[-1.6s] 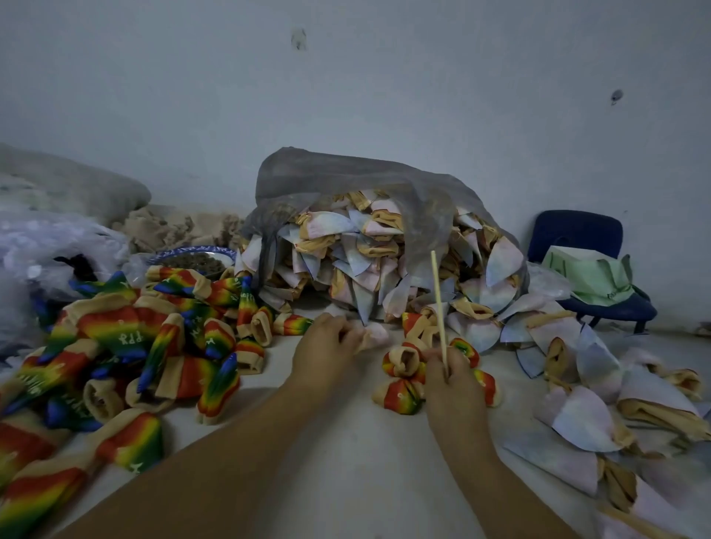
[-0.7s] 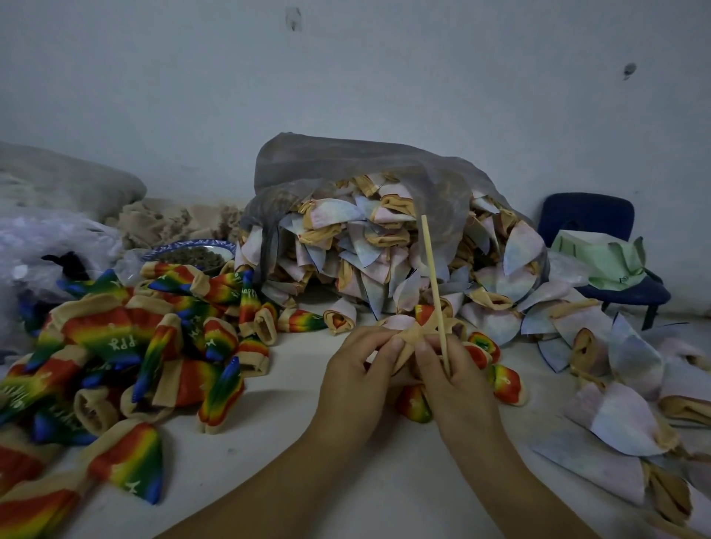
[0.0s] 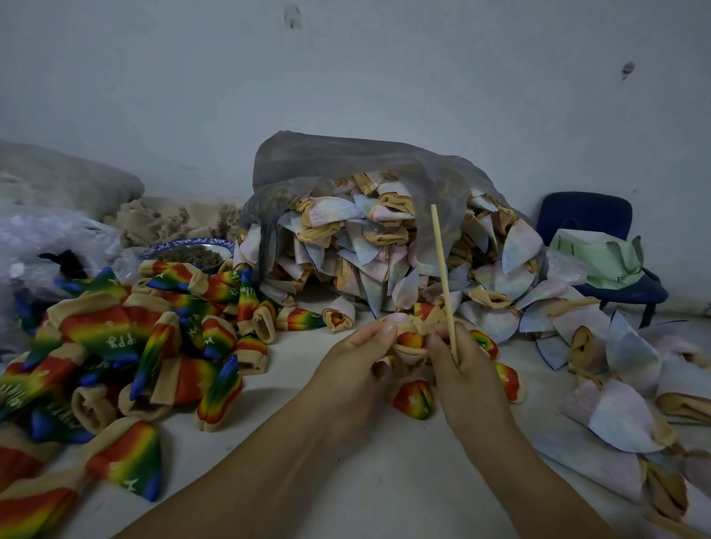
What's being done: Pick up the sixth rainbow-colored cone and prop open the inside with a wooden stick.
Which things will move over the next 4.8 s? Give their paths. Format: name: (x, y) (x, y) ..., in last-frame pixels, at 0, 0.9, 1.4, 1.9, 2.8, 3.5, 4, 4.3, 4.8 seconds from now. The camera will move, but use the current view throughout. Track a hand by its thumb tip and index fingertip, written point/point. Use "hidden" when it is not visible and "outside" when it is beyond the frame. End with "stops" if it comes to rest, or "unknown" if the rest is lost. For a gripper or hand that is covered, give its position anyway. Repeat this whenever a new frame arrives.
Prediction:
wooden stick: (446, 286) (429, 287) (432, 287) (449, 290) (453, 326) (472, 321) (458, 294) (458, 293) (432, 291)
rainbow fabric cone: (410, 342) (406, 353) (399, 343) (404, 346) (413, 349) (421, 353) (411, 357) (413, 359) (382, 346)
left hand: (394, 326)/(413, 322) (400, 329)/(415, 337) (381, 320)/(403, 322) (380, 319)/(407, 322) (391, 331)/(406, 342) (448, 352)/(436, 315) (434, 358)/(436, 325) (430, 347)/(447, 332) (383, 317)/(399, 313)
right hand: (428, 331)/(420, 339) (423, 334)/(416, 347) (412, 335)/(411, 340) (420, 340)/(417, 337) (434, 330)/(415, 344) (450, 321)/(417, 341) (434, 333)/(414, 346) (445, 329)/(411, 349) (399, 352)/(399, 337)

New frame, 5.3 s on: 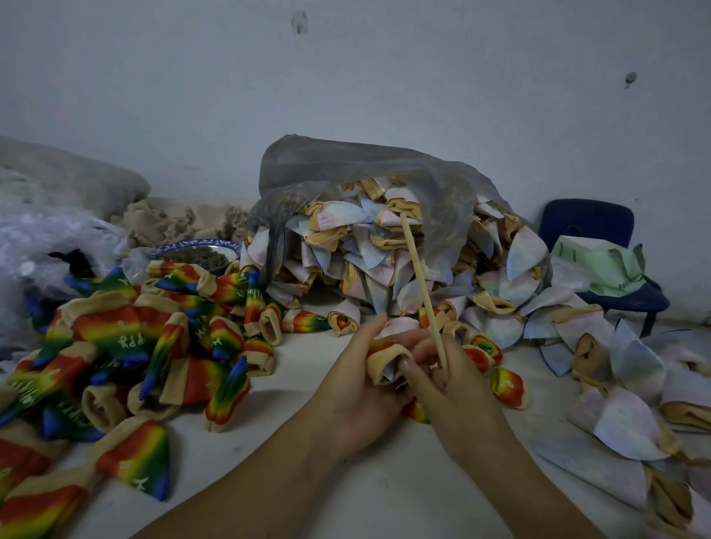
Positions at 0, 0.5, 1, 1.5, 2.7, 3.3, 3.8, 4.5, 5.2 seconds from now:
wooden stick: (425, 298) (418, 302) (419, 301) (380, 359) (365, 372) (376, 375) (370, 375) (396, 361) (378, 368)
rainbow fabric cone: (388, 360) (386, 362) (360, 337) (316, 337) (340, 348) (328, 336) (332, 338) (331, 330) (337, 322)
left hand: (386, 316)/(429, 338) (368, 309)/(417, 345) (358, 311)/(386, 322) (303, 303)/(327, 307) (341, 298)/(342, 335) (348, 314)/(353, 342) (356, 312)/(352, 348) (356, 327)/(368, 354) (365, 307)/(351, 350)
right hand: (400, 357)/(408, 365) (397, 359)/(408, 369) (436, 345)/(425, 368) (410, 379)/(412, 395) (378, 382)/(373, 414) (396, 384)/(419, 417) (382, 382)/(382, 420) (438, 372)/(408, 350) (386, 382)/(368, 398)

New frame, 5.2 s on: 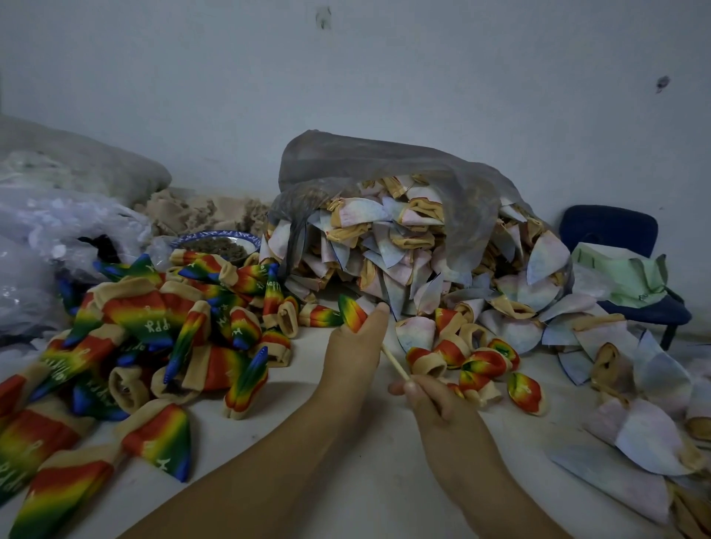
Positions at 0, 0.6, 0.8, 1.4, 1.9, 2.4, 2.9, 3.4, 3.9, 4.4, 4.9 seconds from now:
wooden stick: (397, 366) (415, 359) (414, 364) (402, 366) (395, 360) (403, 358) (410, 359) (429, 353) (419, 351) (410, 351) (416, 359)
rainbow fabric cone: (357, 318) (363, 331) (355, 322) (358, 318) (357, 328) (356, 317) (382, 316) (385, 326) (367, 313) (372, 312) (365, 328)
left hand: (385, 304)/(370, 346) (345, 294)/(386, 331) (374, 311)/(377, 341) (392, 296)/(378, 342) (341, 292)/(368, 338) (370, 309)/(389, 324) (402, 316)/(424, 333) (379, 300)/(398, 314) (363, 308)/(375, 293) (369, 314)/(390, 313) (372, 303)/(380, 335)
right hand: (403, 379)/(385, 394) (442, 369)/(423, 366) (441, 377)/(422, 375) (409, 377)/(392, 393) (411, 378)/(400, 383) (424, 377)/(419, 397) (415, 369)/(398, 383) (439, 365)/(427, 356) (435, 369)/(425, 379) (423, 368)/(415, 388) (432, 370)/(421, 379)

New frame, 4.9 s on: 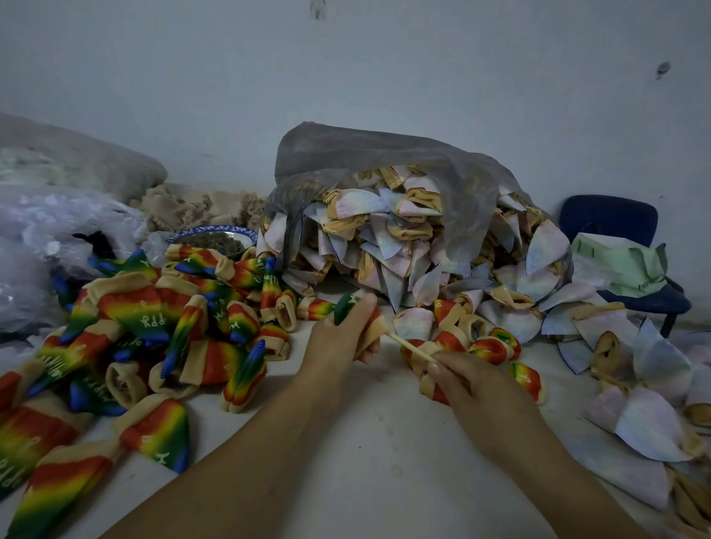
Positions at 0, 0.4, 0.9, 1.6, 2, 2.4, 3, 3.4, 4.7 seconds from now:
wooden stick: (414, 350) (403, 355) (400, 357) (404, 360) (403, 357) (423, 350) (427, 354) (434, 347) (442, 345)
rainbow fabric cone: (363, 320) (355, 311) (357, 318) (362, 318) (370, 315) (384, 318) (391, 327) (391, 323) (402, 312)
left hand: (370, 295)/(378, 327) (379, 306)/(377, 330) (380, 313)/(380, 338) (392, 315)/(390, 339) (398, 304)/(395, 334) (380, 304)/(403, 322) (397, 325)/(420, 324) (412, 324)/(428, 322) (395, 310)/(409, 327)
right hand: (430, 361)/(419, 371) (414, 366)/(405, 383) (409, 365)/(400, 384) (413, 367)/(405, 394) (411, 361)/(401, 394) (432, 359)/(424, 379) (437, 359)/(429, 382) (439, 352)/(428, 364) (449, 351)/(438, 346)

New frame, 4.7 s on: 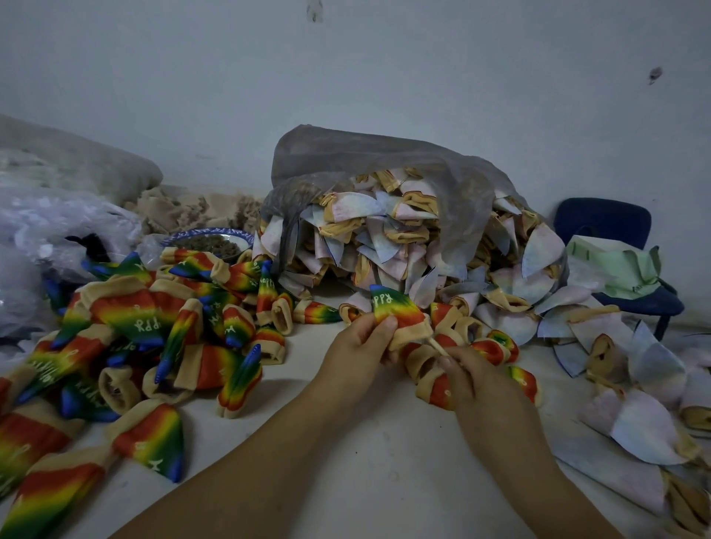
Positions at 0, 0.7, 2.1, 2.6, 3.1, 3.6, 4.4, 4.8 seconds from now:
wooden stick: (439, 349) (432, 349) (427, 354) (431, 335) (445, 328) (446, 324) (445, 332) (432, 324)
rainbow fabric cone: (399, 316) (386, 320) (379, 323) (328, 284) (319, 307) stops
rainbow fabric cone with pale lining: (412, 326) (412, 326) (412, 326) (412, 326) (412, 326) (412, 326) (404, 337) (386, 345)
half-turned rainbow fabric cone: (419, 360) (419, 360) (419, 360) (419, 360) (422, 366) (401, 336) (428, 379) (428, 379)
left hand: (392, 313)/(406, 331) (386, 311)/(400, 311) (394, 311)/(398, 333) (335, 280)/(357, 293) (416, 373)/(438, 343) (411, 344)/(410, 323) (397, 351)/(394, 328) (376, 343)/(361, 357)
right hand: (446, 355)/(435, 350) (437, 356)/(434, 364) (433, 361)/(429, 370) (448, 354)/(448, 368) (456, 355)/(455, 370) (456, 351)/(454, 369) (457, 358)/(457, 375) (441, 349)/(439, 369)

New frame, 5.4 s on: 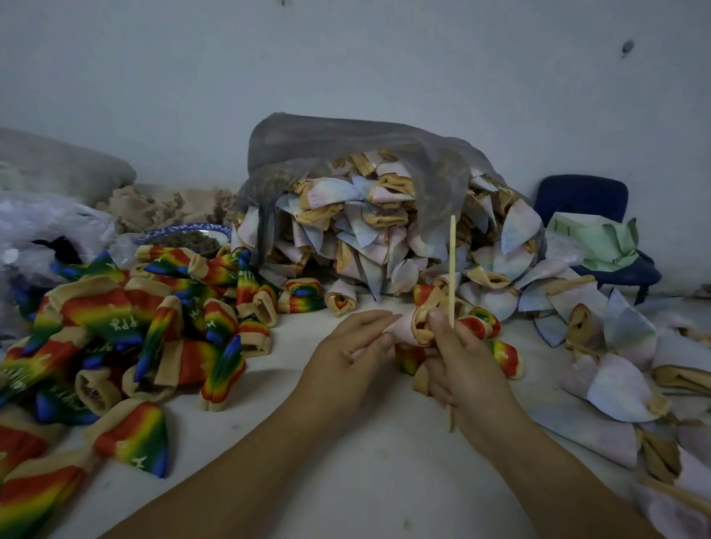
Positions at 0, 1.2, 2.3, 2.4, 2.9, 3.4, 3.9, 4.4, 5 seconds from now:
wooden stick: (451, 317) (425, 277) (438, 303) (433, 299) (450, 303) (450, 319) (410, 316) (367, 350) (372, 355)
rainbow fabric cone with pale lining: (413, 327) (391, 331) (400, 348) (392, 342) (401, 342) (406, 339) (327, 326) (314, 319) (324, 326)
left hand: (390, 333)/(406, 315) (377, 305)/(411, 311) (388, 334)/(404, 328) (380, 326)/(394, 320) (385, 328)/(393, 331) (397, 308)/(387, 294) (319, 283)/(345, 299) (303, 293)/(334, 293) (337, 303)/(341, 298)
right hand: (436, 306)/(412, 322) (413, 316)/(413, 342) (410, 321)/(400, 330) (405, 323)/(397, 332) (421, 315)/(408, 325) (421, 318)/(410, 325) (407, 321)/(385, 354) (390, 359)/(395, 373) (389, 357)/(397, 375)

